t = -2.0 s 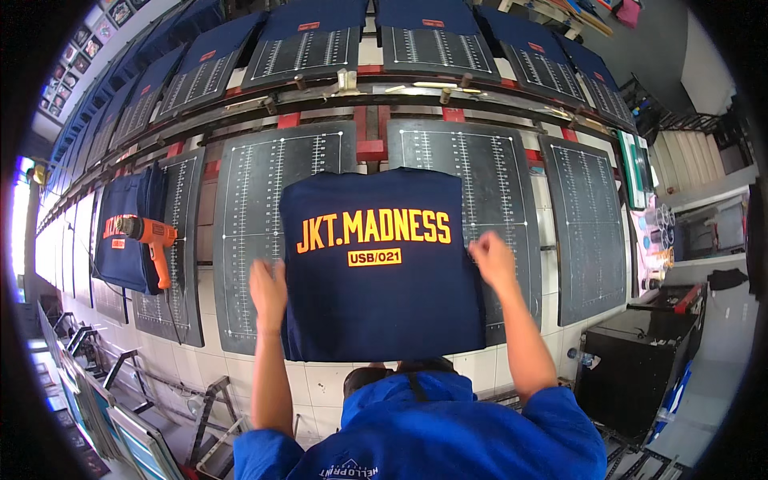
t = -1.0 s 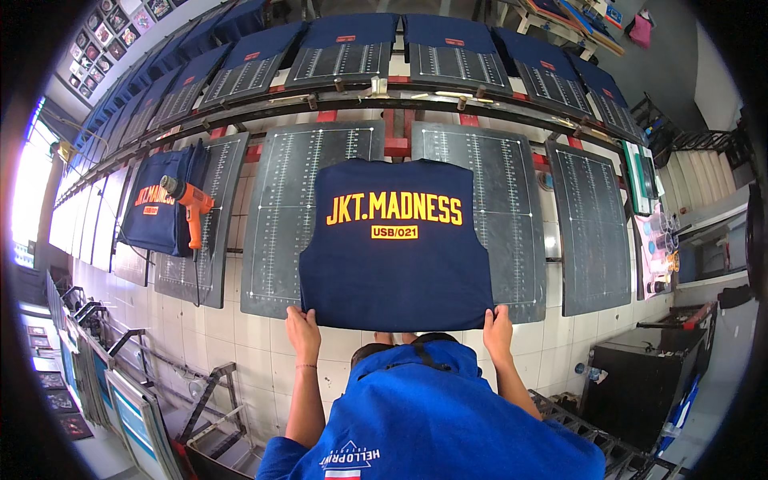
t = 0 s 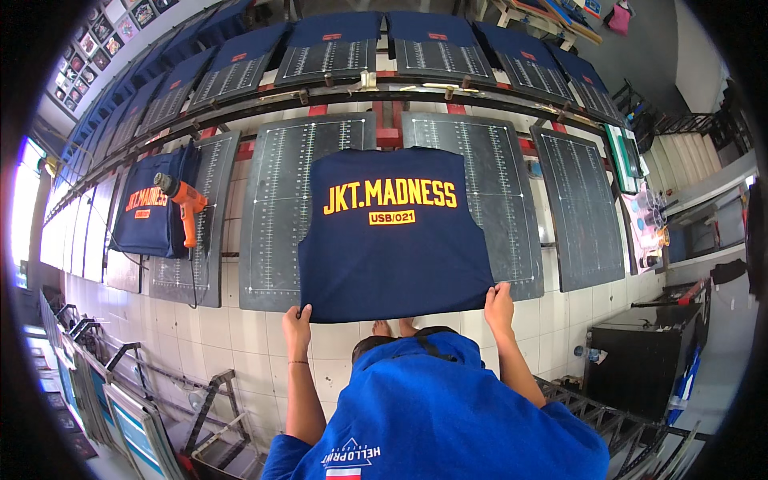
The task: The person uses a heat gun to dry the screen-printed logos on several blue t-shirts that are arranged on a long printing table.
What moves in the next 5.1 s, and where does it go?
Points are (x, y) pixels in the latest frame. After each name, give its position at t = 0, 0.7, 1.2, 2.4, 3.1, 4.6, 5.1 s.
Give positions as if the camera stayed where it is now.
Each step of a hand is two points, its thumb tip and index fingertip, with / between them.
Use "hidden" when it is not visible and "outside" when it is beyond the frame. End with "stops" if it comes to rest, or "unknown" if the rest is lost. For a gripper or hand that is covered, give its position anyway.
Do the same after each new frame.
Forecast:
navy shirt with large JKT.MADNESS print: (392, 236) (392, 232) (396, 220) stops
orange heat gun: (186, 197) (186, 197) (186, 197) (217, 278) (608, 401) (730, 219) (701, 180)
white extension socket with cable: hidden hidden hidden (39, 197) hidden hidden (641, 88)
left hand: (309, 306)/(302, 320) (313, 310)/(304, 315) (179, 319)/(182, 321) (184, 326)/(190, 322) (562, 401)/(568, 398) unknown
right hand: (489, 288)/(496, 291) (493, 273)/(503, 267) (303, 239)/(309, 233) (243, 324)/(242, 307) (549, 409)/(556, 380) (720, 227)/(720, 224) (693, 193)/(690, 188)

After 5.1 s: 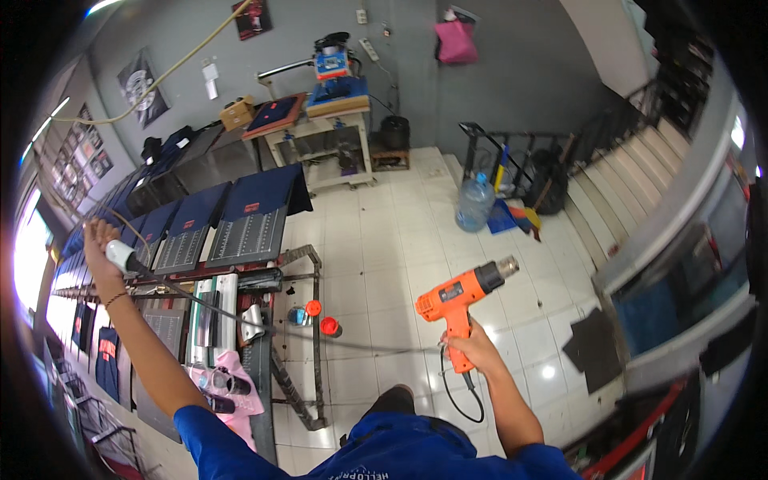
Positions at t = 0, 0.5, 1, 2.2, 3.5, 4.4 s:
orange heat gun: (455, 296) (470, 165) (392, 112) (342, 109) (242, 136) (221, 154)
white extension socket with cable: (120, 254) (295, 221) (260, 216) (299, 169) (230, 178) (252, 210)
left hand: (90, 217)/(99, 219) (260, 147)/(277, 151) (250, 149)/(260, 154) (288, 111)/(281, 117) (266, 145)/(270, 143) (294, 178)/(294, 176)
right hand: (449, 339)/(451, 322) (469, 201)/(473, 188) (392, 141)/(388, 134) (351, 125)/(340, 126) (257, 144)/(249, 153) (224, 167)/(226, 174)

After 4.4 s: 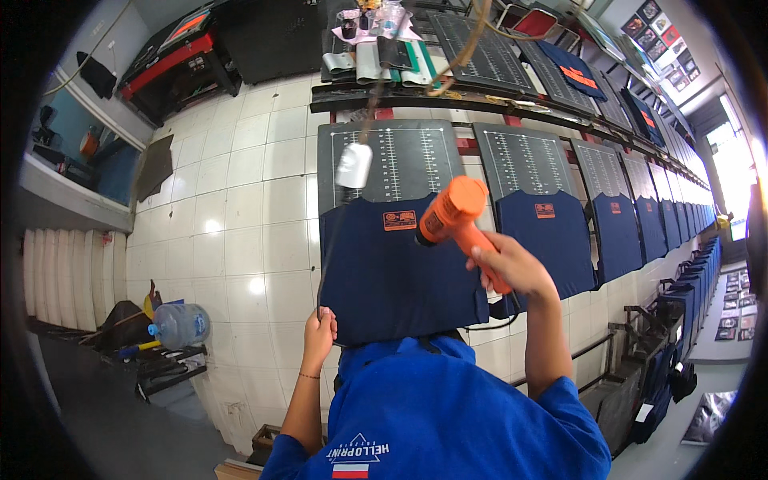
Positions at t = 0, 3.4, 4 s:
orange heat gun: (456, 210) (402, 197) (407, 188)
white extension socket with cable: (354, 166) (377, 152) (377, 152)
right hand: (473, 251)/(468, 249) (413, 233)/(413, 234) (414, 227)/(413, 226)

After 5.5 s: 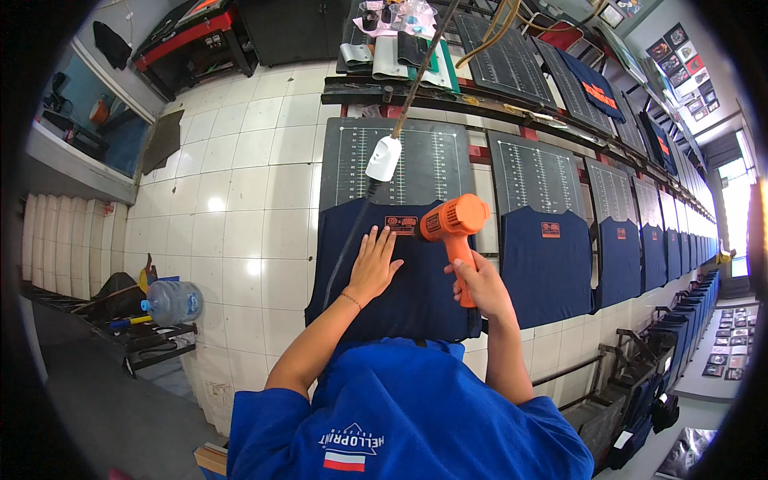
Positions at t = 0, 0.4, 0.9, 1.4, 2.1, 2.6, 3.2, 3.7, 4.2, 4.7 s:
orange heat gun: (456, 218) (454, 221) (449, 211) (441, 205) (421, 201) (399, 209) (567, 242) (590, 221) (585, 210) (582, 209)
white extension socket with cable: (384, 158) (384, 158) (384, 158) (384, 158) (384, 158) (400, 157) (507, 187) (548, 194) (555, 183) (555, 177)
left hand: (402, 260)/(393, 232) (403, 265)/(398, 238) (392, 279)/(393, 259) (322, 252)/(323, 238) (318, 241)/(311, 229) (328, 300)/(338, 306) (415, 322)/(415, 326) (473, 316)/(472, 318) (489, 298)/(480, 299) (486, 297)/(479, 298)
right hand: (455, 260)/(450, 257) (453, 261)/(449, 258) (451, 252)/(446, 250) (443, 246)/(440, 243) (425, 242)/(421, 240) (410, 253)/(407, 252) (574, 289)/(565, 273) (606, 250)/(598, 254) (594, 243)/(589, 249) (592, 241)/(586, 247)

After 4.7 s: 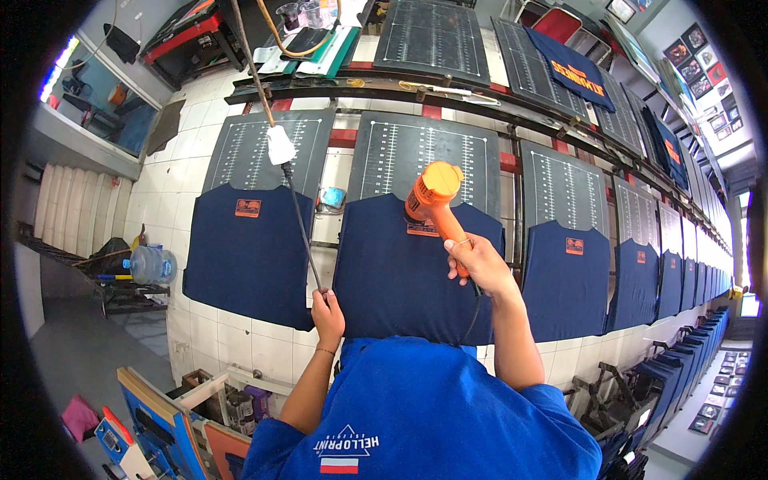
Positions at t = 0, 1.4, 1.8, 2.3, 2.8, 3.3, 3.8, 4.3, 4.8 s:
orange heat gun: (434, 193) (433, 206) (438, 195) (440, 196) (445, 199) (449, 204) (451, 212) (459, 211) (466, 215)
right hand: (445, 241)/(447, 250) (445, 260)/(447, 265) (444, 248)/(446, 253) (446, 249)/(449, 255) (451, 252)/(453, 258) (456, 257)/(457, 262) (461, 266)/(463, 272) (469, 264)/(469, 268) (472, 268)/(473, 272)

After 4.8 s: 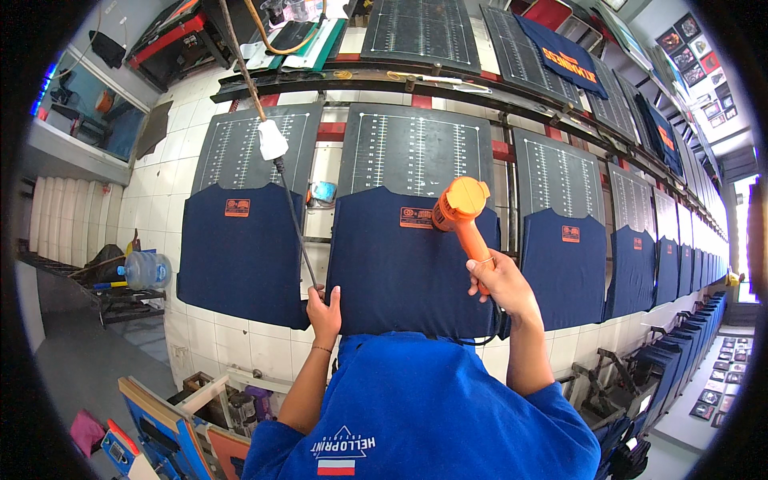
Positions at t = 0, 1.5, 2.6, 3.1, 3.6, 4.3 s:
orange heat gun: (460, 206) (508, 244) (616, 228) (604, 218) (603, 221) (602, 214)
white extension socket with cable: (271, 139) (258, 146) (469, 158) (435, 169) stops
left hand: (332, 287)/(323, 288) (320, 286)/(318, 288) (533, 300)/(531, 302) (532, 274)/(533, 255) (510, 233)/(502, 219) (418, 212)/(390, 205)
right hand: (468, 261)/(469, 264) (508, 299)/(503, 301) (620, 261)/(612, 266) (608, 254)/(601, 259) (608, 259)/(602, 264) (607, 252)/(599, 255)

